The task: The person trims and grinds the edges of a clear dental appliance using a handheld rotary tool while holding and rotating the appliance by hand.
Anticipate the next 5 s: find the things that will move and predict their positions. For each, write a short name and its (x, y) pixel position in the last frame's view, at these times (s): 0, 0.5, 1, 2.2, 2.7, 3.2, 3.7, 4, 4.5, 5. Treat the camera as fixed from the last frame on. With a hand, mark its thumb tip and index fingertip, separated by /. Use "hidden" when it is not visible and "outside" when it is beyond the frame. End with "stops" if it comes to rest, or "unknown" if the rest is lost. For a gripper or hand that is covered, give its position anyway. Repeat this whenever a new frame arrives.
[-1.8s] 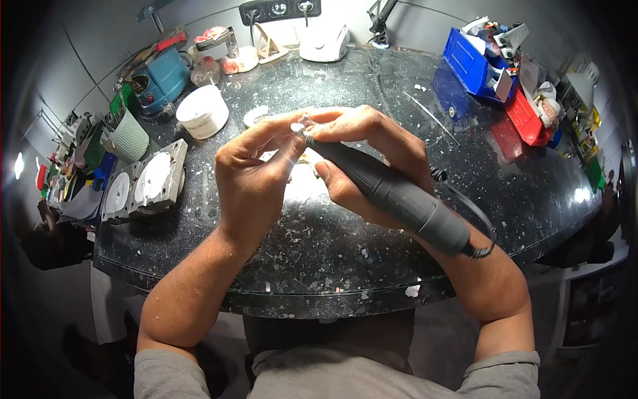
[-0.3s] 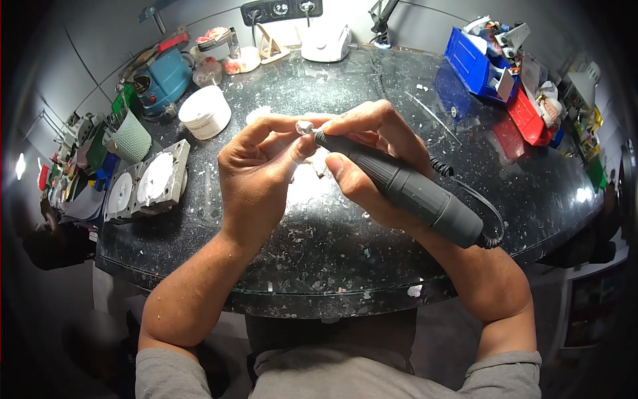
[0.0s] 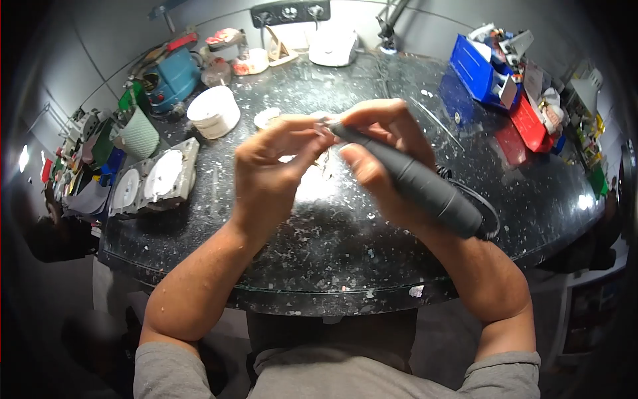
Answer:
gray handheld rotary tool: (414, 181) (388, 142) (390, 149) (390, 149) (390, 149) (390, 149) (390, 149) (390, 149) (379, 144) (421, 106)
clear dental appliance: (322, 123) hidden hidden hidden hidden hidden hidden hidden (314, 150) (343, 160)
left hand: (326, 140)/(326, 123) (288, 179)/(290, 177) (310, 371)/(377, 373) unknown
right hand: (347, 150)/(351, 121) (369, 170)/(403, 164) unknown

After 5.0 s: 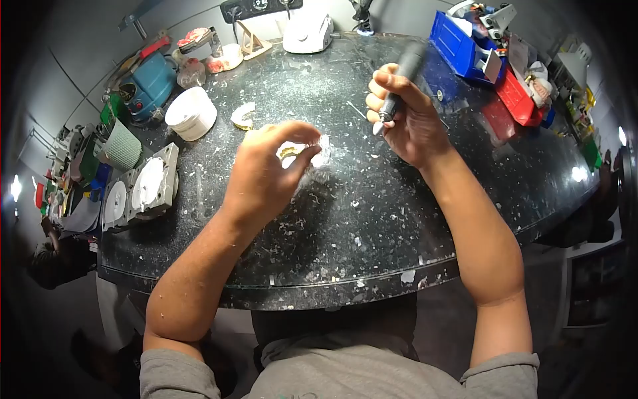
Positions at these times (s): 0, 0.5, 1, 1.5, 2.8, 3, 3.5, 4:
gray handheld rotary tool: (399, 86) (403, 123) (407, 131) (405, 138) (402, 138) (413, 110) (426, 104) (441, 110)
clear dental appliance: (320, 150) (300, 112) (302, 118) (301, 119) (310, 120) (310, 108) (304, 107) (307, 114)
left hand: (315, 151)/(315, 137) (292, 125)/(287, 107) (296, 133)/(295, 118) (295, 134)/(292, 121) (304, 132)/(301, 113) (294, 127)/(292, 107) (286, 122)/(286, 107) (286, 127)/(293, 108)
right hand: (386, 66)/(378, 77) (341, 105)/(338, 95) (330, 116)/(338, 111) (327, 129)/(339, 116) (328, 118)/(328, 79) (345, 90)/(346, 64) (365, 88)/(357, 89) (358, 95)/(352, 101)

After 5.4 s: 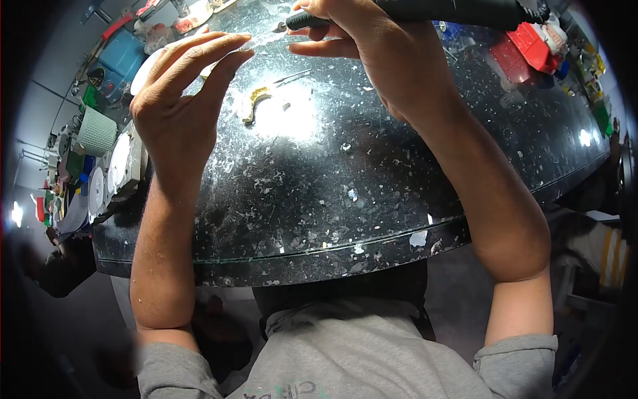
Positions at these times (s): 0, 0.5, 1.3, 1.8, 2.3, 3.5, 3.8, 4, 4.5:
gray handheld rotary tool: (424, 8) (419, 9) (421, 8) (417, 10) (401, 36) (424, 6) (417, 9) (417, 9) (381, 12)
clear dental appliance: (263, 40) (264, 45) (267, 42) (266, 43) (265, 40) (248, 29) (243, 31) (246, 30) (260, 44)
left hand: (245, 58)/(245, 36) (247, 56)/(249, 36) (252, 63)/(253, 39) (253, 63)/(254, 40) (253, 61)/(252, 41) (231, 51)/(227, 32) (231, 52)/(226, 32) (231, 51)/(226, 33) (221, 38)/(223, 9)
right hand: (316, 0)/(318, 12) (311, 2)/(313, 15) (307, 6)/(312, 15) (305, 13)/(307, 15) (286, 23)/outside outside outside outside (285, 25)/outside

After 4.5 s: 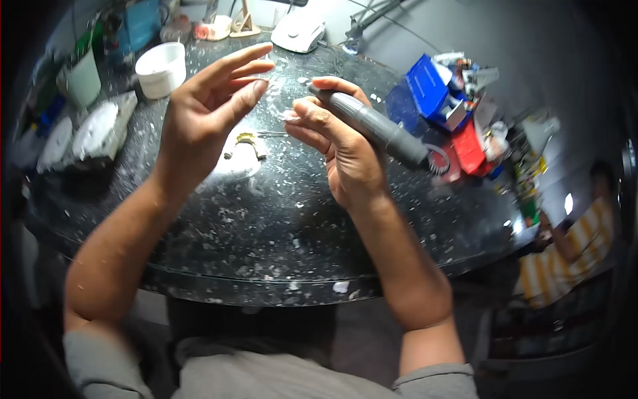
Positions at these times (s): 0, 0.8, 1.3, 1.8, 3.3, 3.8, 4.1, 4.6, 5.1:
gray handheld rotary tool: (371, 124) (357, 145) (372, 150) (368, 153) (375, 152) (359, 158) (380, 139) (373, 141) (357, 160)
clear dental appliance: (283, 108) (277, 91) (275, 93) (273, 93) (272, 90) (270, 91) (283, 91) (288, 105) (275, 84)
left hand: (266, 90)/(275, 67) (253, 88)/(264, 90) (264, 101)/(264, 97) (267, 102)/(269, 98) (269, 104)/(269, 98) (271, 110)/(266, 101) (277, 114)/(274, 102) (277, 103)/(281, 87) (269, 100)/(266, 89)
right hand: (310, 106)/(320, 82) (304, 113)/(311, 93) (317, 112)/(317, 96) (314, 117)/(315, 98) (313, 116)/(318, 99) (298, 122)/(304, 103) (329, 94)/(344, 72) (314, 102)/(332, 84) (301, 119)/(315, 96)

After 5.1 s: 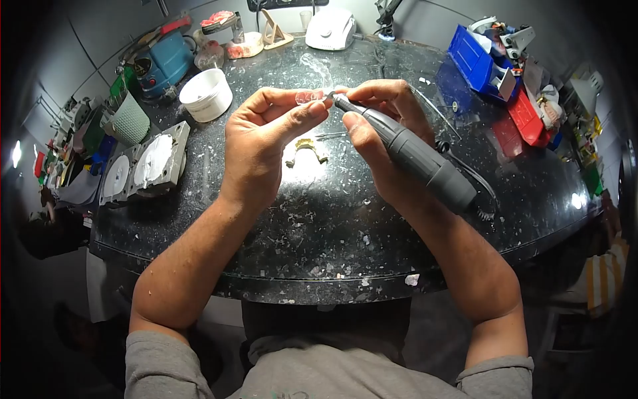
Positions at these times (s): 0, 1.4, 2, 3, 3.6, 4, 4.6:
gray handheld rotary tool: (411, 152) (392, 167) (401, 167) (439, 121) (426, 130) (418, 135) (407, 163)
clear dental appliance: (316, 90) (322, 83) (324, 89) (350, 100) (336, 114) (334, 106) (329, 101)
left hand: (314, 107)/(309, 97) (318, 113)/(313, 100) (315, 112)/(310, 98) (328, 119)/(331, 106) (324, 118)/(330, 106) (323, 112)/(333, 94) (320, 111)/(326, 96)
right hand: (348, 120)/(357, 94) (335, 133)/(350, 98) (335, 132)/(348, 102) (377, 89)/(387, 67) (353, 109)/(363, 80) (348, 113)/(355, 88) (344, 128)/(354, 99)

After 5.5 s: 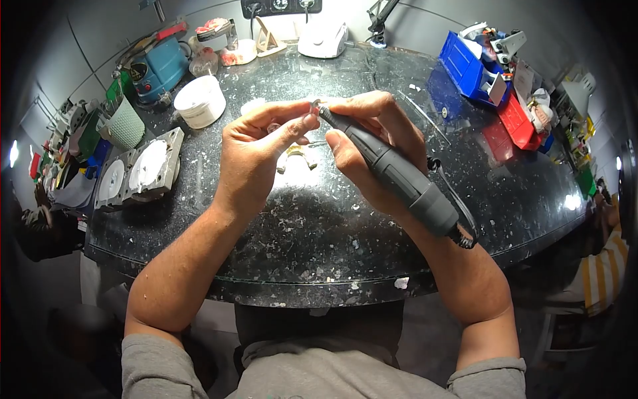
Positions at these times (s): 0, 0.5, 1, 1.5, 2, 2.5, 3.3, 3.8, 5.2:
gray handheld rotary tool: (393, 172) (402, 154) (390, 163) (387, 163) (405, 151) (401, 147) (412, 144) (410, 130) (392, 167)
clear dental appliance: (311, 114) (306, 105) (317, 109) (301, 114) (298, 104) (300, 108) (302, 109) (321, 115) (294, 122)
left hand: (308, 121)/(311, 103) (301, 112)/(302, 98) (303, 117)/(295, 111) (301, 122)/(295, 115) (298, 113)/(289, 101) (300, 119)/(291, 101) (303, 120)/(293, 105) (314, 119)/(304, 95) (305, 128)/(304, 107)
right hand: (336, 137)/(337, 110) (342, 121)/(351, 98) (329, 141)/(339, 114) (325, 143)/(328, 115) (337, 124)/(342, 102) (338, 129)/(334, 112) (345, 124)/(342, 114) (341, 114)/(344, 91) (325, 141)/(328, 118)

